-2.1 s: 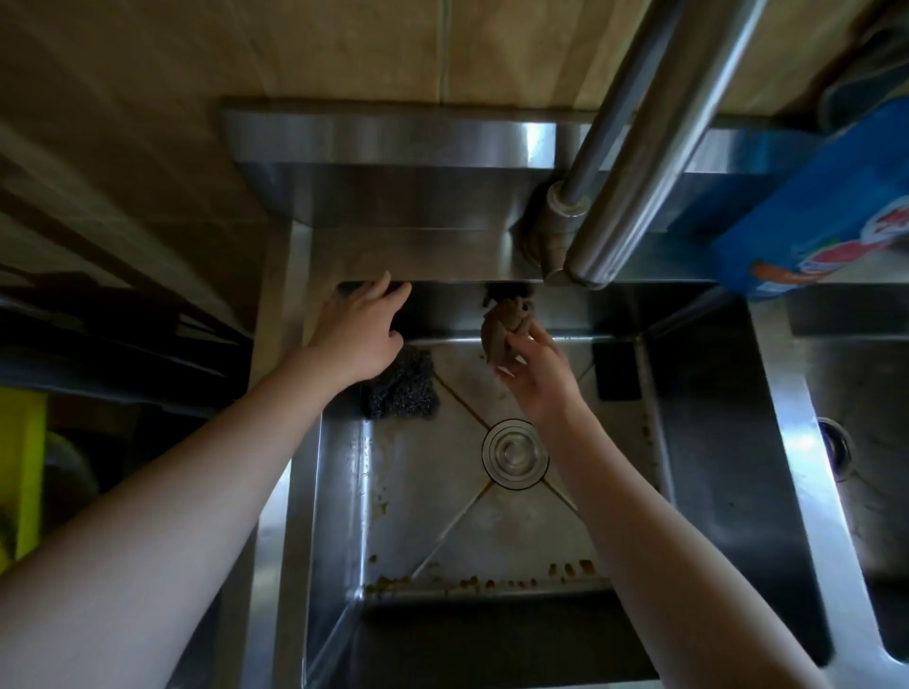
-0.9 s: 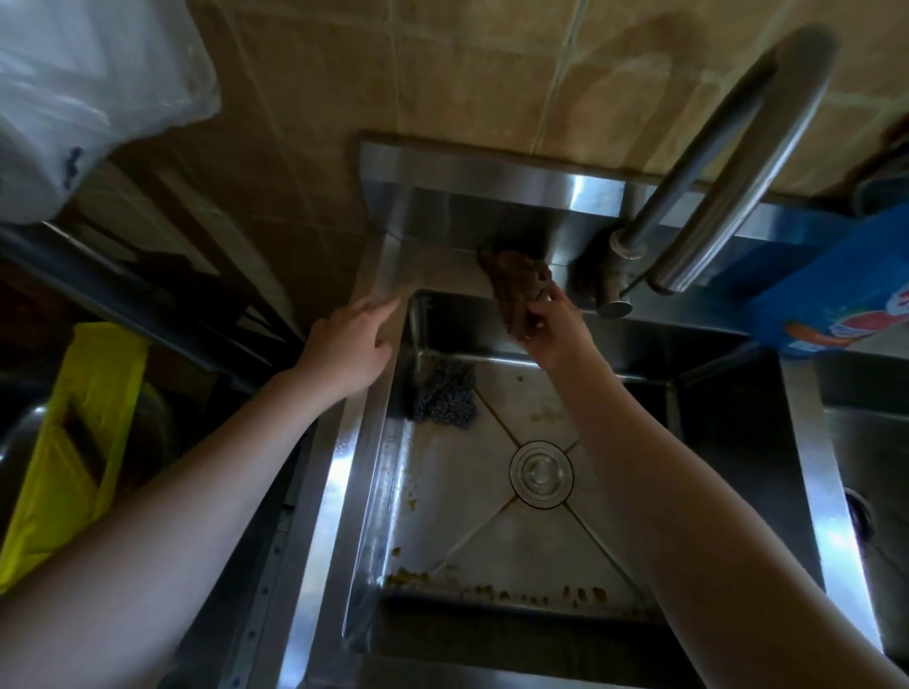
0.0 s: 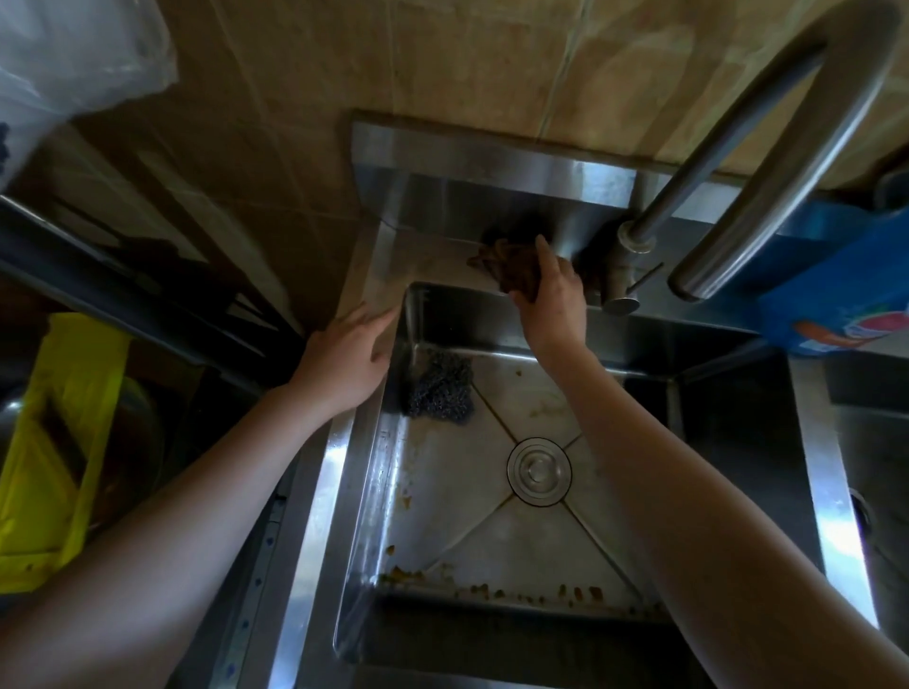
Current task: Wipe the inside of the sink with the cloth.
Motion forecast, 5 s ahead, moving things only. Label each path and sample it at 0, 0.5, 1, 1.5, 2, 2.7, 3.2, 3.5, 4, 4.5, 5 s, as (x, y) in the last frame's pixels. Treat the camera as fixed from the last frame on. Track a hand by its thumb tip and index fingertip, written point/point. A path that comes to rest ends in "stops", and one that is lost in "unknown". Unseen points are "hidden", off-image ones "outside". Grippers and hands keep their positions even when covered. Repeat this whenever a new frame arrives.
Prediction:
brown cloth: (513, 263) (518, 261) (456, 256) (463, 254) (366, 315) (361, 338) (333, 482) (374, 469) (480, 463) (521, 367) (538, 338)
left hand: (385, 344)/(394, 298) (377, 346)/(388, 302) (358, 358)/(372, 314) (321, 380)/(328, 336) (298, 419)/(303, 371) (274, 563)/(280, 507) (271, 548)/(282, 499) (300, 510)/(309, 467) (376, 440)/(390, 406) (421, 386)/(432, 359) (422, 382)/(435, 353)
right hand: (517, 292)/(541, 241) (531, 277)/(539, 245) (470, 280)/(468, 244) (469, 270)/(467, 241) (373, 343)/(365, 310) (375, 364)/(366, 326) (353, 526)/(338, 485) (402, 505)/(391, 464) (482, 473)/(472, 437) (520, 392)/(501, 371) (572, 365)/(555, 357)

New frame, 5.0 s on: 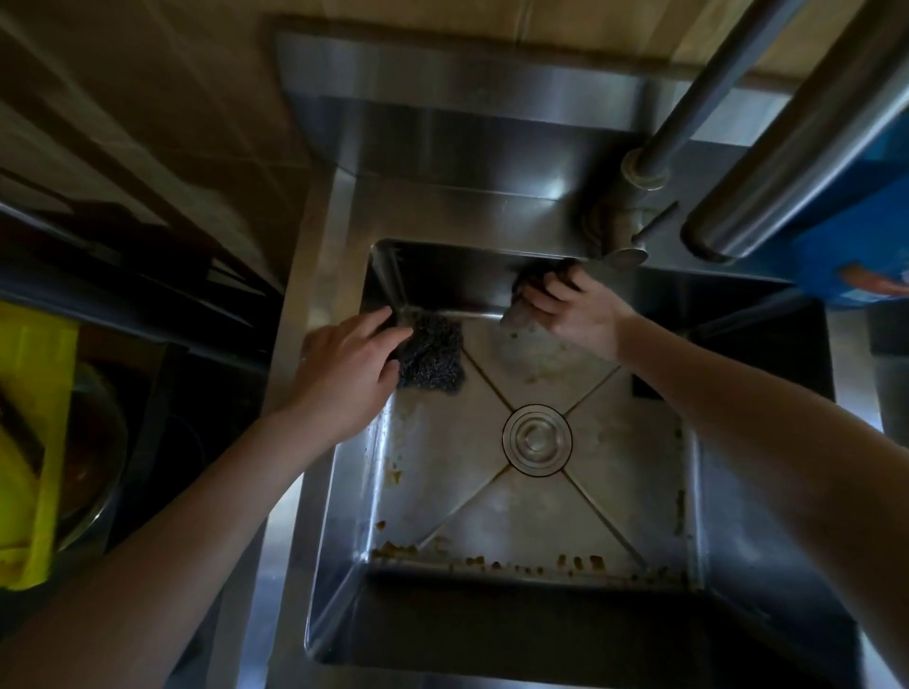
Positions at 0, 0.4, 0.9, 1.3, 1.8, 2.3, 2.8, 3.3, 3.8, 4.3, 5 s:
brown cloth: (531, 298) (586, 307) (588, 306) (584, 305) (572, 312) (498, 307) (489, 328) (484, 370) (467, 328) (471, 346) (485, 371)
left hand: (393, 358)/(407, 324) (401, 351)/(413, 318) (411, 343)/(423, 301) (433, 301)/(447, 237) (442, 276)/(451, 230) (394, 331)/(407, 279) (360, 354)/(368, 302) stops
right hand: (570, 327)/(551, 318) (625, 317)/(611, 308) (636, 337)/(614, 324) (628, 326)/(604, 309) (608, 338)/(575, 316) (523, 331)/(511, 306) (505, 359)/(497, 323) (498, 396)/(487, 365) (471, 352)/(473, 326) (485, 369)/(482, 343) (490, 390)/(493, 365)

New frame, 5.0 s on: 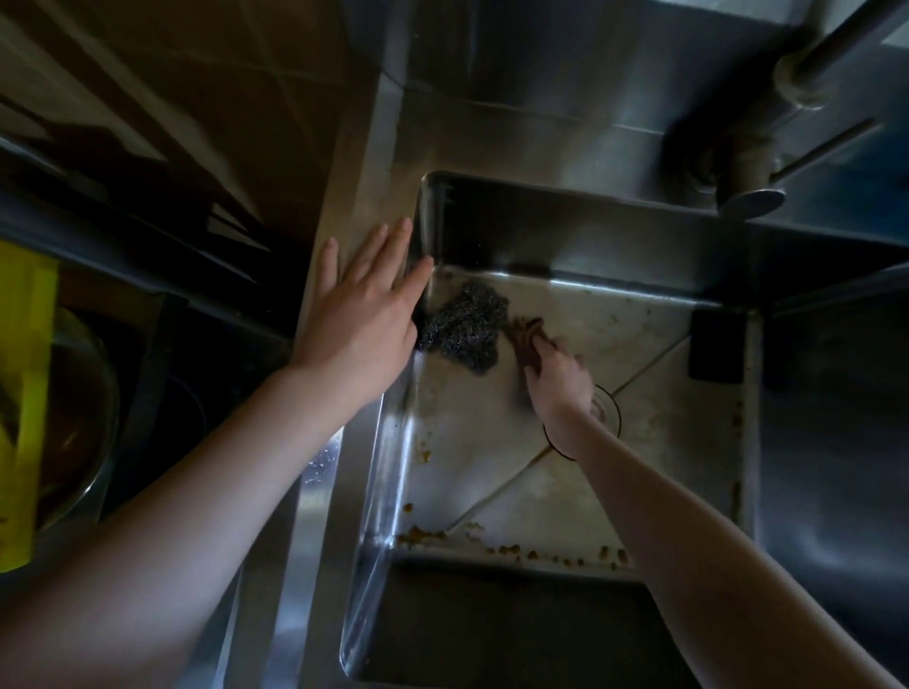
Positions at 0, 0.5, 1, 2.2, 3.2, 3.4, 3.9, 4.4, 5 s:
brown cloth: (527, 342) (536, 333) (525, 331) (649, 327) (622, 389) (637, 359) (539, 364) (456, 441) (428, 409)
left hand: (404, 314)/(422, 253) (414, 314)/(429, 249) (467, 368)/(474, 297) (589, 264)/(606, 173) (591, 264)/(606, 173) (590, 265)/(606, 173) (564, 273)/(586, 198) (413, 401)/(413, 322) (357, 485)/(353, 411)
right hand: (533, 364)/(535, 336) (545, 355)/(559, 325) (545, 357)/(535, 326) (647, 343)/(663, 315) (629, 442)/(625, 403) (640, 383)/(639, 354) (560, 396)/(533, 366) (484, 456)/(452, 439) (453, 426)/(426, 404)

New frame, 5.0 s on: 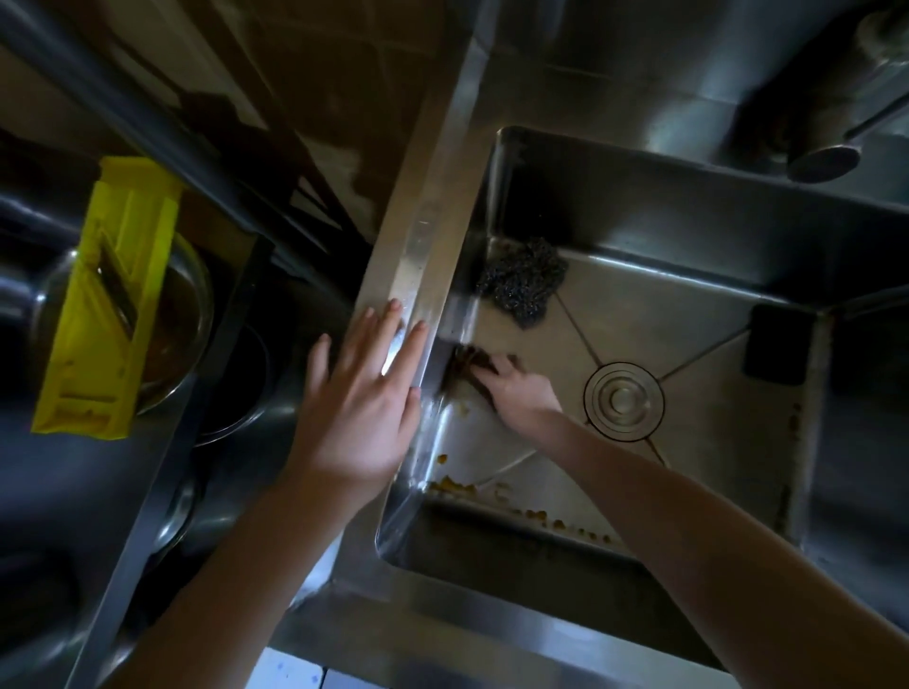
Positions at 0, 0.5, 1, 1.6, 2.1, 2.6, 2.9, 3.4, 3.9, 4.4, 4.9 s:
brown cloth: (473, 367) (490, 328) (446, 461) (458, 396) (501, 504) (440, 492) (452, 491) (477, 395) (441, 449) (453, 424) (466, 492)
left hand: (408, 394)/(413, 326) (414, 400)/(414, 340) (417, 392)/(418, 330) (393, 458)/(393, 399) (401, 525)/(388, 463) (403, 575)/(383, 523) (404, 580)/(378, 530) (407, 576)/(382, 519) (396, 579)/(364, 523) (400, 585)/(369, 530) (405, 589)/(376, 536)
right hand: (495, 385)/(472, 363) (509, 360)/(493, 331) (470, 485)/(445, 475) (473, 418)/(455, 396) (528, 524)/(493, 516) (462, 500)/(444, 491) (478, 505)/(452, 498) (495, 394)/(473, 372) (449, 440)/(435, 422) (462, 413)/(446, 394) (485, 504)/(450, 497)

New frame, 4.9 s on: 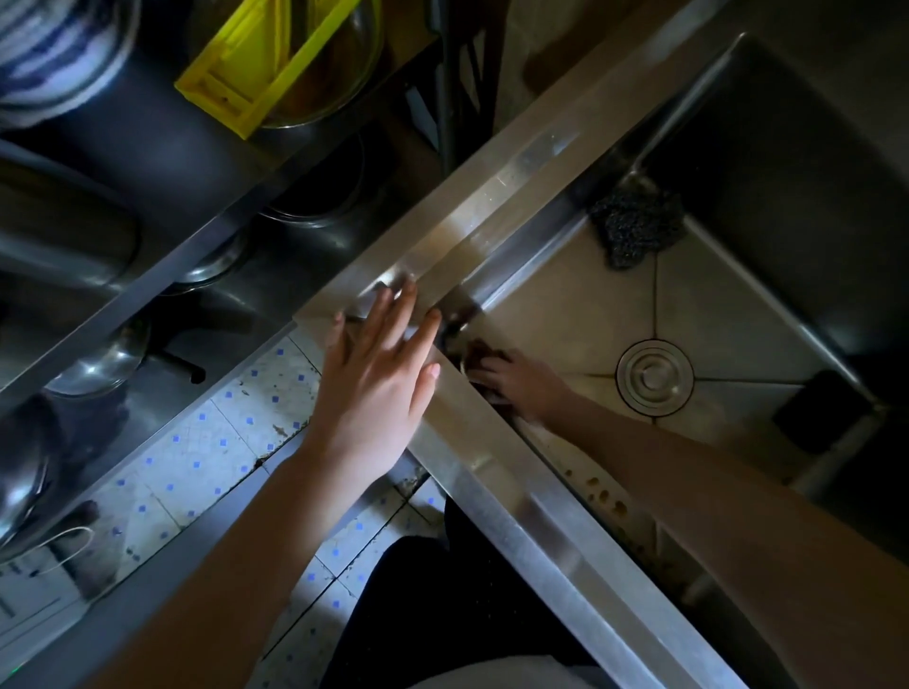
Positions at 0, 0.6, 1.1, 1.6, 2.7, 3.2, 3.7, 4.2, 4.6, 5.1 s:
brown cloth: (481, 365) (502, 365) (531, 410) (542, 422) (589, 440) (651, 527) (602, 461) (647, 540) (696, 511) (730, 478)
left hand: (429, 363)/(427, 314) (455, 395)/(449, 351) (489, 445)/(480, 398) (517, 477)/(507, 427) (620, 596)/(613, 537) (635, 596)/(640, 581) (626, 590)/(641, 577) (626, 592)/(630, 564) (629, 590)/(638, 566) (631, 590)/(641, 567)
right hand: (492, 383)/(466, 361) (505, 385)/(485, 359) (541, 454)/(511, 422) (556, 450)/(527, 422) (600, 478)/(573, 447) (629, 573)/(612, 538) (613, 496)/(588, 459) (644, 569)/(630, 541) (705, 525)/(687, 495) (748, 506)/(721, 466)

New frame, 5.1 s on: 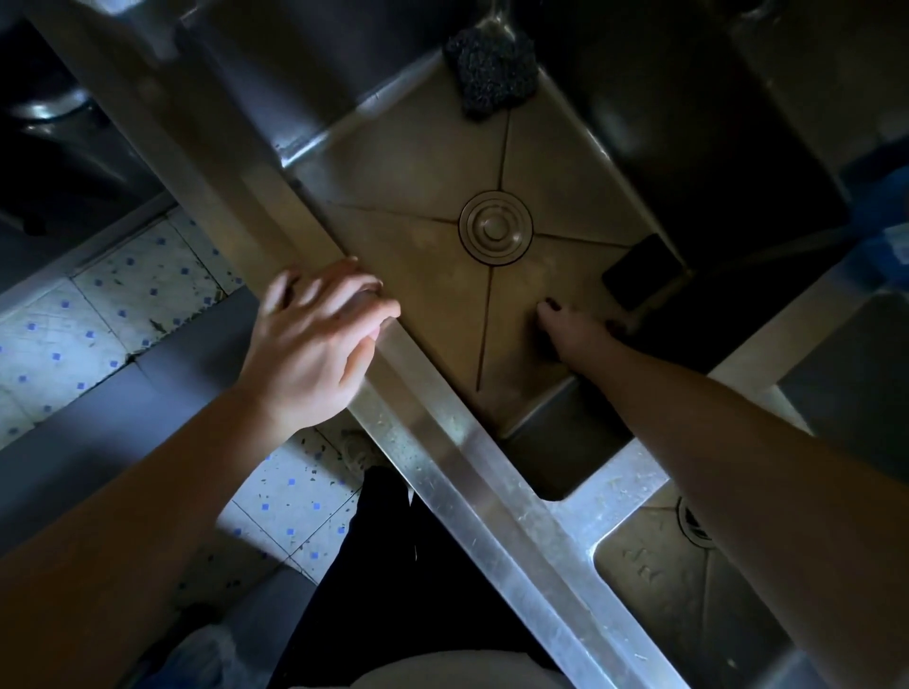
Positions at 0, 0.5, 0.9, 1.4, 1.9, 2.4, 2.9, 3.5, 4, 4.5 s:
brown cloth: (550, 320) (482, 372) (557, 315) (468, 379) (531, 279) (468, 307) (385, 274) (359, 220) (401, 275) (548, 263)
left hand: (369, 317)/(389, 306) (367, 321)/(389, 307) (367, 323)/(389, 308) (365, 325)/(387, 309) (370, 330)/(386, 313) (321, 243)/(336, 223) (288, 130)/(310, 101) (281, 16)/outside (359, 46)/(380, 22) (438, 84)/(467, 53)
right hand: (561, 343)/(545, 312) (501, 390)/(478, 358) (564, 324)/(569, 292) (480, 389)/(465, 369) (536, 304)/(545, 265) (483, 336)/(474, 299) (401, 305)/(385, 278) (373, 247)/(359, 224) (421, 306)/(409, 274) (545, 277)/(569, 258)

